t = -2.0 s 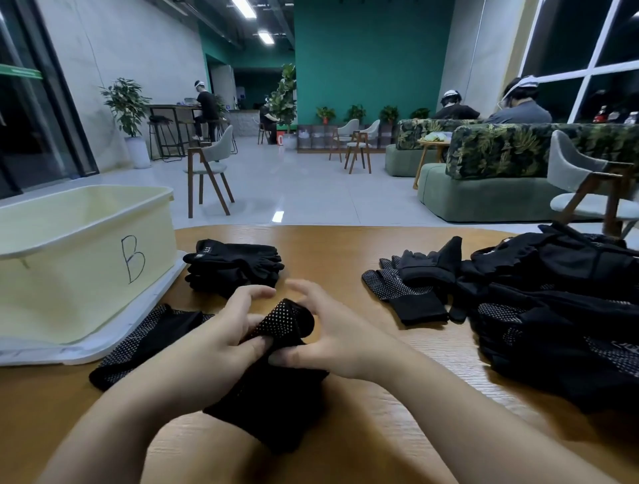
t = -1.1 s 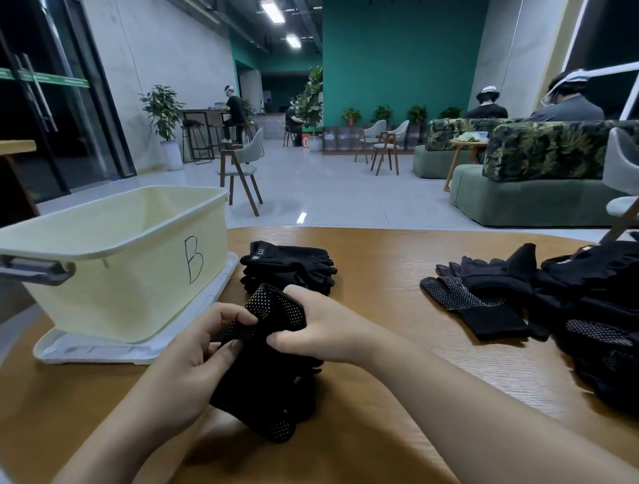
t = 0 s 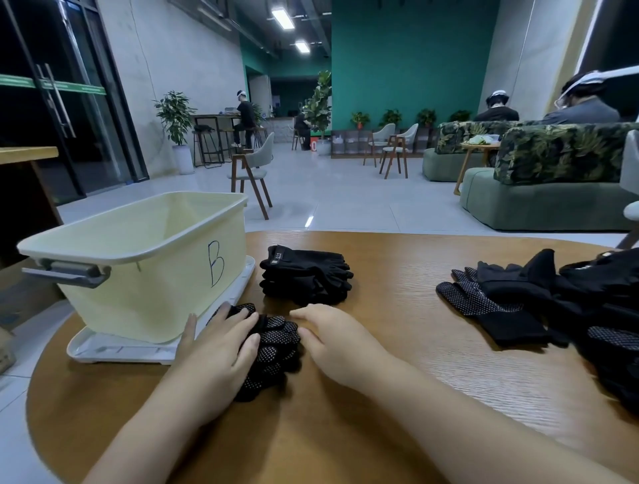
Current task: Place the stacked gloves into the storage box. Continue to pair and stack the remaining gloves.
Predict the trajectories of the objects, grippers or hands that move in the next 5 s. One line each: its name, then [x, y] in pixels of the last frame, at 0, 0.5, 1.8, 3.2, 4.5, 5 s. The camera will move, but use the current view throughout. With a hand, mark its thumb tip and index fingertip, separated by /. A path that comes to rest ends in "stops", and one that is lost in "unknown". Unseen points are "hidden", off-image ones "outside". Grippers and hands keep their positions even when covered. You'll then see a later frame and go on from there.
pair of black dotted gloves: [255, 351] [240, 347] stops
black fingerless glove: [517, 280] [517, 280] [448, 293] [434, 342] [439, 388] [439, 388]
black fingerless glove: hidden hidden hidden [619, 241] [460, 317] [459, 317]
left hand: [256, 321]/[259, 297] [414, 342]/[413, 330] [437, 327]/[438, 262] [433, 353]/[452, 323] [400, 305]/[413, 293] [397, 317]/[394, 293]
right hand: [300, 321]/[288, 304] [456, 353]/[451, 334] [449, 334]/[440, 289] [585, 250]/[584, 216] [432, 305]/[440, 263] [460, 296]/[439, 279]

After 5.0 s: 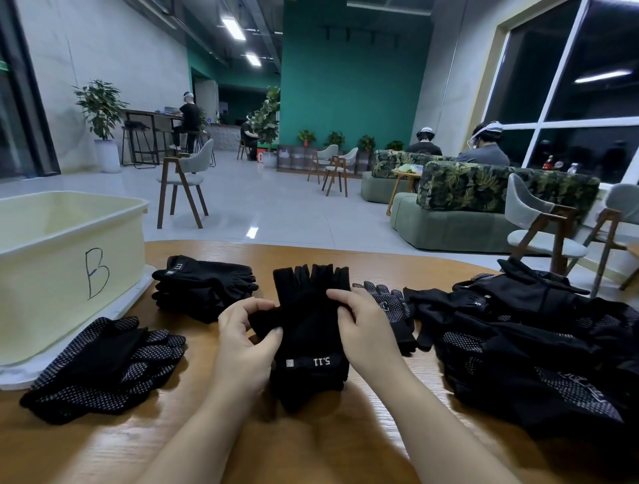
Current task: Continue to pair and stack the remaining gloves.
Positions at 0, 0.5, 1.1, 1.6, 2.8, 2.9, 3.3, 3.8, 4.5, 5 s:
black fingerless glove: [302, 393] [307, 366] [302, 366] [322, 370] [322, 370] [322, 370] [322, 370] [322, 370] [306, 391] [308, 395]
black fingerless glove: [310, 324] [322, 291] [295, 295] [304, 297] stops
black fingerless glove: hidden hidden [434, 304] [455, 313] [350, 312] [336, 330] [353, 336] [312, 305] [304, 354] [301, 359]
left hand: [280, 327]/[275, 304] [295, 352]/[293, 336] [294, 357]/[312, 356] [336, 378]/[351, 346] [336, 360]/[331, 299] [337, 354]/[335, 302] [328, 366]/[333, 355] [289, 365]/[296, 349] [304, 406]/[292, 379] [262, 378]/[293, 356]
right hand: [340, 307]/[324, 291] [347, 304]/[337, 258] [311, 308]/[304, 296] [438, 317]/[428, 300] [368, 316]/[362, 288] [352, 333]/[340, 311] [362, 350]/[367, 316] [345, 328]/[340, 323] [346, 364]/[324, 352] [340, 347]/[326, 355]

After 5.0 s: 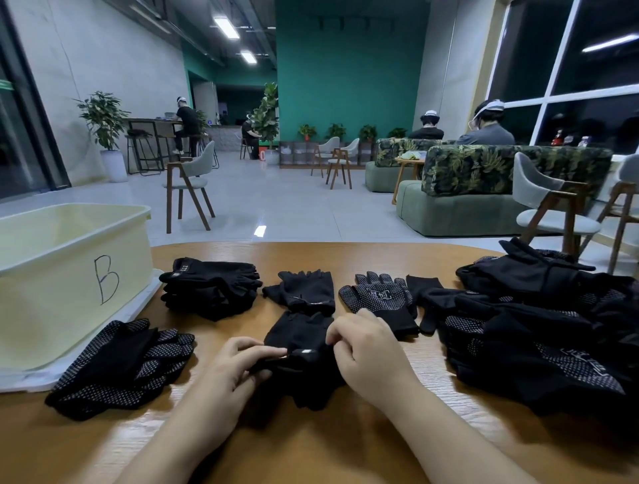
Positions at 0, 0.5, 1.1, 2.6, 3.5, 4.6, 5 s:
black fingerless glove: [305, 381] [267, 385] [268, 322] [205, 277] [201, 273] stops
black fingerless glove: [302, 349] [270, 356] [262, 304] [205, 265] stops
black fingerless glove: hidden hidden hidden hidden [493, 310] [488, 289] [373, 267]
left hand: [268, 370]/[294, 347] [233, 327]/[239, 317] [242, 300]/[237, 262] [185, 249]/[191, 243] [339, 329]/[333, 309] [369, 344]/[358, 314] [335, 331]/[324, 305]
right hand: [340, 336]/[328, 344] [286, 347]/[303, 369] [249, 293]/[260, 293] [222, 271]/[223, 253] [429, 308]/[429, 278] [494, 297]/[500, 287] [380, 279]/[385, 270]

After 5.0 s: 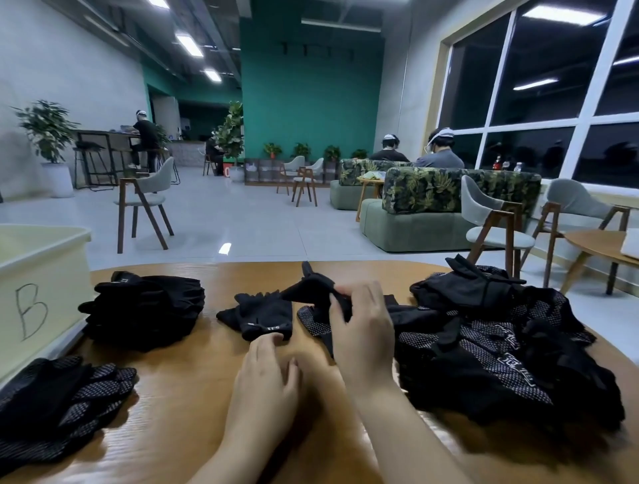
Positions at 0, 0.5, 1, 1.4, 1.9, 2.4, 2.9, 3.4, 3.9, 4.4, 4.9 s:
black fingerless glove: [318, 290] [250, 294] [258, 310] stops
black fingerless glove: [419, 319] [419, 319] [419, 319] [400, 316] [404, 283] [308, 322] [287, 344] [269, 360] [275, 353] [260, 388] [244, 386]
left hand: [290, 354]/[279, 327] [264, 355]/[258, 338] [273, 358]/[272, 340] [276, 361]/[277, 343] [284, 363]/[282, 344] [322, 370]/[305, 318] [301, 368]/[282, 310] [259, 351]/[244, 331] [267, 366]/[250, 322] [222, 343]/[199, 315] [206, 370]/[205, 331]
right hand: [333, 299]/[337, 291] [248, 298]/[261, 277] [360, 310]/[359, 302] [393, 322]/[402, 315] [404, 294]/[404, 285] [342, 329]/[319, 317] [326, 359]/[314, 347] [320, 342]/[318, 332] [306, 342]/[303, 347] [301, 345]/[299, 345] [285, 318]/[283, 310]

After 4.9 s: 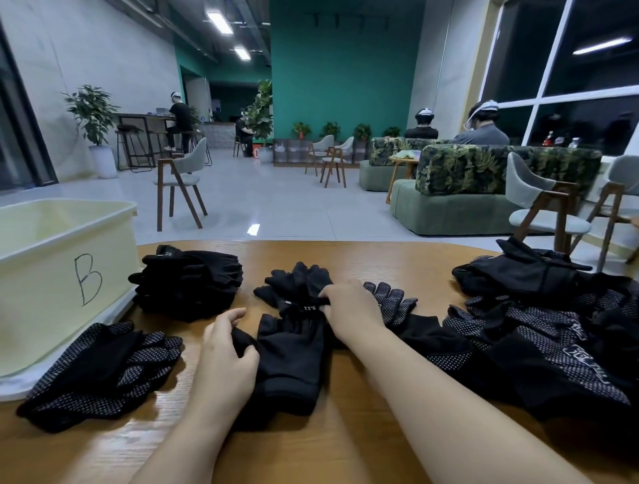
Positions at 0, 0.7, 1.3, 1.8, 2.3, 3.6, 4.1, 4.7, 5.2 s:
black fingerless glove: [299, 285] [289, 322] [279, 354] [272, 365] [288, 362] [241, 275] [201, 216] [200, 245] [191, 258]
black fingerless glove: [285, 361] [267, 363] [259, 392] [252, 395] [259, 397] [222, 300] [193, 234] [191, 261] [189, 273]
left hand: [248, 344]/[246, 305] [228, 321]/[232, 306] [233, 355]/[238, 313] [261, 311]/[276, 291] [273, 337]/[276, 324] [223, 276]/[219, 269] [185, 222]/[185, 216] [200, 230]/[196, 243] [196, 272]/[206, 259]
right hand: [324, 296]/[321, 288] [295, 355]/[298, 316] [277, 382]/[294, 382] [294, 369]/[297, 347] [294, 368]/[300, 342] [253, 278]/[268, 273] [240, 226]/[254, 218] [211, 255]/[230, 246] [213, 280]/[220, 256]

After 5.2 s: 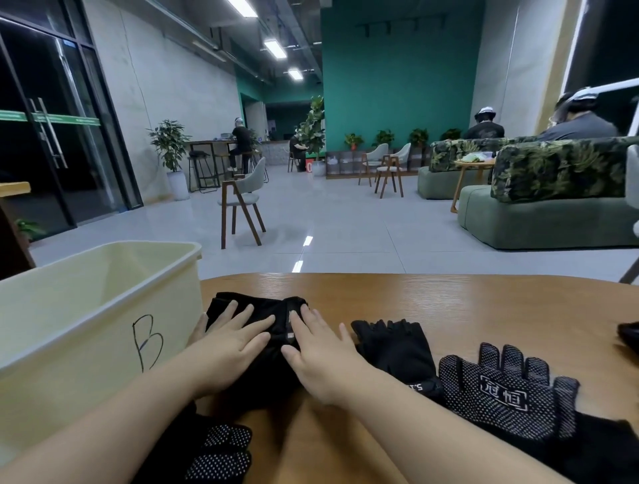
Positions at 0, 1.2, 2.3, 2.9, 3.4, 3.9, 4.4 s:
black dotted glove with white logo: [504, 399] [504, 399] [504, 399] [504, 399] [504, 399] [532, 401] [548, 403]
black dotted knit glove: [599, 449] [571, 449] [511, 453] [445, 450] [395, 400] outside outside
left hand: [266, 328]/[275, 309] outside outside/[527, 439] [457, 468]/[479, 468] outside outside outside
right hand: [286, 341]/[292, 306] outside/[593, 463] outside outside outside [536, 470]/[497, 424] [554, 437]/[529, 414]

